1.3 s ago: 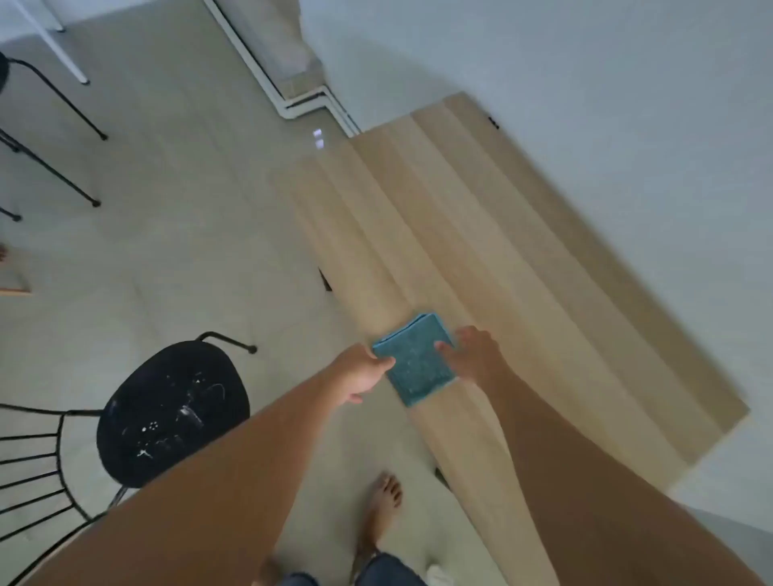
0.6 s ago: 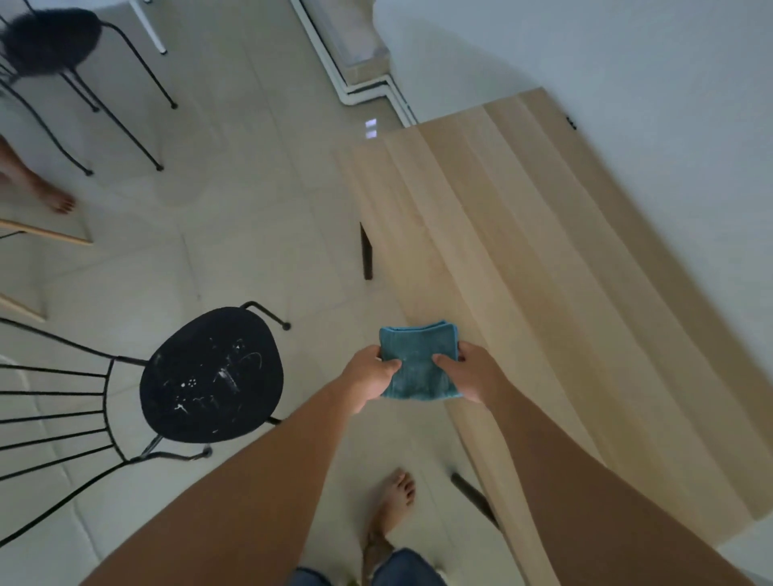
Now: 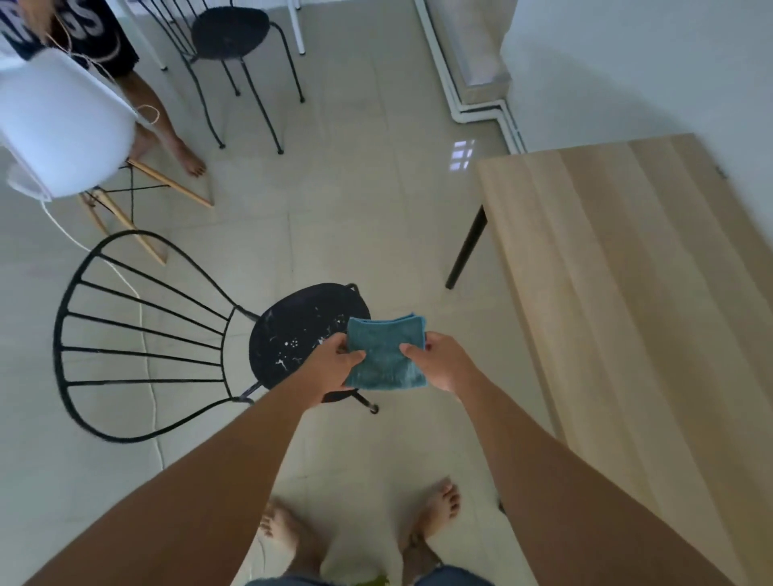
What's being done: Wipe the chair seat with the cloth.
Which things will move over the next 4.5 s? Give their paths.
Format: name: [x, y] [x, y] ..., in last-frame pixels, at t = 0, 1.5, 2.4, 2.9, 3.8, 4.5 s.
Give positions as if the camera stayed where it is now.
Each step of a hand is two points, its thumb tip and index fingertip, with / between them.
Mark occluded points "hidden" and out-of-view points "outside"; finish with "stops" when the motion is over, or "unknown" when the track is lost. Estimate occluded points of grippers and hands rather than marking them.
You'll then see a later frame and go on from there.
teal folded cloth: [385, 353] [319, 335] [321, 385] [321, 378] [321, 361] [294, 378]
left hand: [362, 355]/[361, 349] [298, 331]/[298, 335] [269, 392]/[271, 386] [273, 387]/[252, 367] [268, 385]/[250, 366] [264, 384]/[247, 364]
right hand: [404, 345]/[405, 349] [333, 325]/[339, 332] [331, 379]/[336, 364] [302, 387]/[303, 363] [297, 370]/[302, 344] [285, 388]/[273, 374]

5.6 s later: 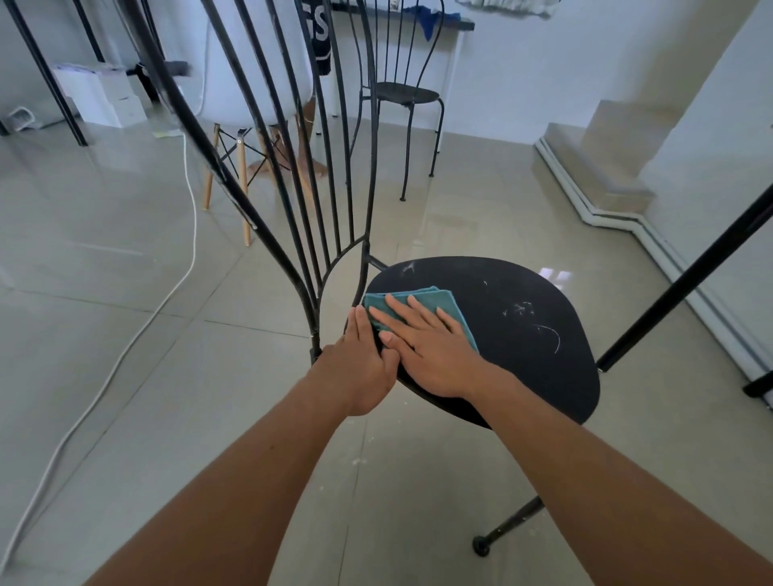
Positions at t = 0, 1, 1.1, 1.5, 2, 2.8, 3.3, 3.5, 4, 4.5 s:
teal folded cloth: [418, 323] [435, 304] [424, 289] [472, 287] [441, 304] [442, 280] [486, 318] [466, 300] [546, 333] [499, 347]
left hand: [391, 343]/[361, 302] [389, 327]/[368, 288] [393, 326]/[369, 288] [395, 323]/[366, 286] [393, 326]/[368, 291] [383, 328]/[358, 293] [388, 327]/[363, 291] [412, 330]/[395, 290] [434, 327]/[417, 289] [430, 323]/[418, 289]
right hand: [388, 331]/[373, 305] [409, 312]/[398, 287] [395, 298]/[389, 271] [440, 290]/[444, 265] [408, 308]/[404, 281] [418, 279]/[413, 261] [460, 325]/[452, 294] [428, 304]/[432, 275] [515, 335]/[522, 302] [466, 353]/[462, 314]

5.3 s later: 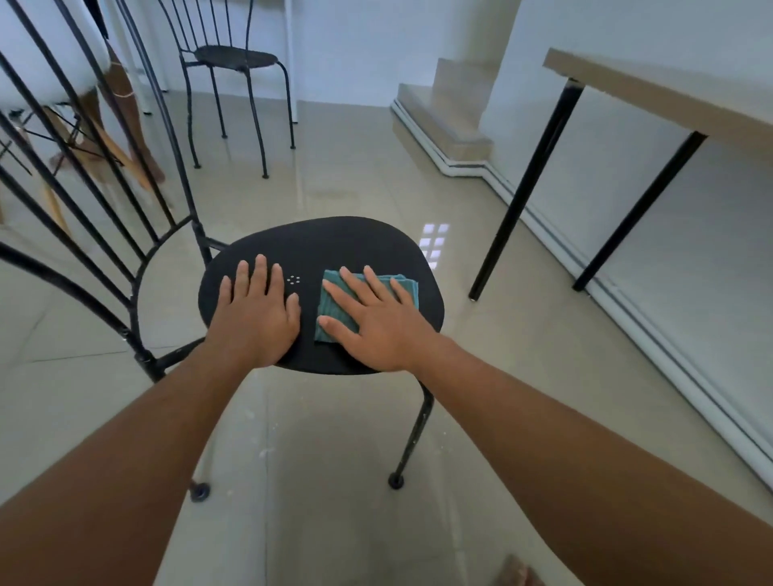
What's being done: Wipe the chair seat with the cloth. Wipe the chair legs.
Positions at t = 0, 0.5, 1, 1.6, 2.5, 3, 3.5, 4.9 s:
teal folded cloth: [366, 307] [421, 360] [406, 327] [407, 333] [408, 275] [366, 288] [361, 264] [347, 313]
left hand: [293, 293]/[272, 264] [390, 327]/[384, 291] [383, 302]/[375, 275] [387, 303]/[377, 274] [370, 290]/[365, 271] [345, 304]/[346, 271] [331, 237]/[327, 233] [318, 306]/[318, 290]
right hand: [326, 317]/[329, 278] [400, 373]/[442, 324] [389, 338]/[424, 304] [404, 354]/[418, 361] [411, 271]/[422, 268] [378, 286]/[385, 269] [383, 266]/[390, 273] [364, 312]/[386, 306]

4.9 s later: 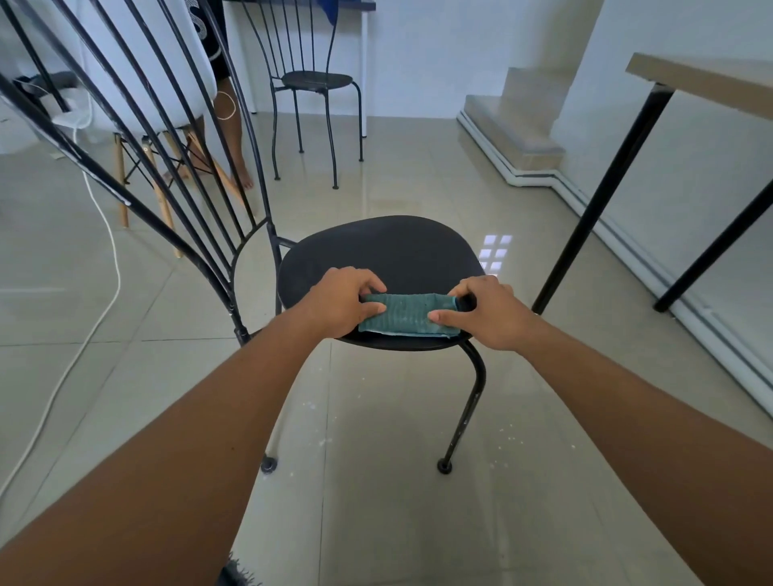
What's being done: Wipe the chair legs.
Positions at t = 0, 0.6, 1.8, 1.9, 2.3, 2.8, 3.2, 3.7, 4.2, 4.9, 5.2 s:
teal folded cloth: [409, 314] [431, 292] [444, 342] [446, 341] [464, 356] [488, 382] [473, 413] [478, 397] [475, 395] [474, 398] [465, 419]
left hand: [383, 306]/[383, 291] [407, 298]/[393, 301] [396, 306]/[397, 288] [395, 305]/[396, 288] [411, 312]/[404, 287] [455, 321]/[461, 294] [458, 323]/[461, 294] [466, 326]/[459, 297] [465, 321]/[460, 293] stops
right hand: [426, 313]/[447, 309] [426, 264]/[435, 251] [436, 323]/[438, 329] [435, 331]/[456, 312] [460, 354]/[478, 346] [483, 379]/[493, 364] [475, 413]/[479, 399] [481, 403]/[484, 402] [480, 400]/[487, 401] [475, 398]/[483, 402] [469, 420]/[476, 418]

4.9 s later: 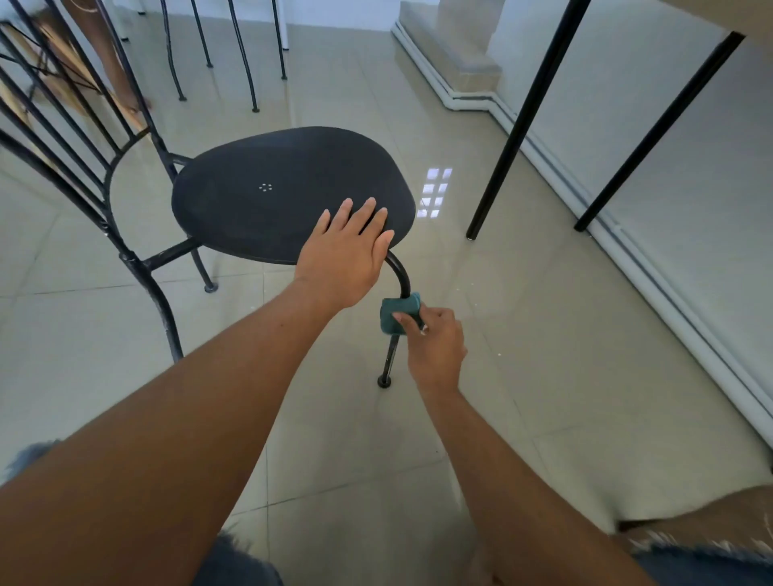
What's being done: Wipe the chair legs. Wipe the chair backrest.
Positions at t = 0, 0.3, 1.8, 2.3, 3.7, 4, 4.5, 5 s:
teal folded cloth: [401, 314] [395, 337] [413, 269] [402, 333] [407, 322] [398, 244] [297, 212] [187, 231]
left hand: [386, 232]/[380, 207] [385, 230]/[380, 205] [384, 231]/[380, 205] [383, 234]/[377, 207] [382, 240]/[377, 215] [372, 216]/[369, 251] [277, 216]/[279, 217] [154, 239]/[158, 243]
right hand: [402, 314]/[410, 318] [399, 337]/[406, 335] [411, 264]/[418, 259] [403, 335]/[410, 323] [413, 319]/[415, 307] [397, 241]/[412, 238] [292, 201]/[317, 179] [178, 212]/[185, 209]

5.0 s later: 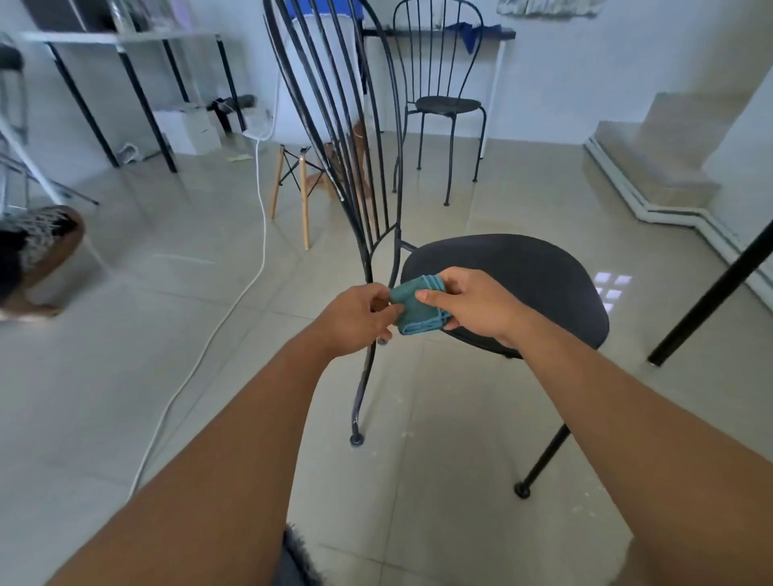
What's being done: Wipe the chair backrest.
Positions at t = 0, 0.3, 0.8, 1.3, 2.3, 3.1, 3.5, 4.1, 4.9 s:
teal folded cloth: [420, 304] [422, 285] [417, 300] [394, 306] [377, 296] [378, 367] [374, 365] [370, 355] [363, 370]
left hand: [399, 305]/[397, 308] [356, 294]/[350, 288] [385, 260]/[351, 211] [383, 241]/[351, 194] [344, 281]/[355, 213] [332, 326]/[358, 265] [339, 356]/[362, 314] [313, 343]/[373, 319] [305, 340]/[370, 315]
right hand: [421, 291]/[423, 288] [426, 273]/[436, 271] [422, 309]/[429, 296] [410, 319]/[391, 291] [376, 306]/[376, 288] [378, 369]/[388, 373] [365, 368]/[379, 371] [359, 355]/[377, 358] [350, 365]/[371, 373]

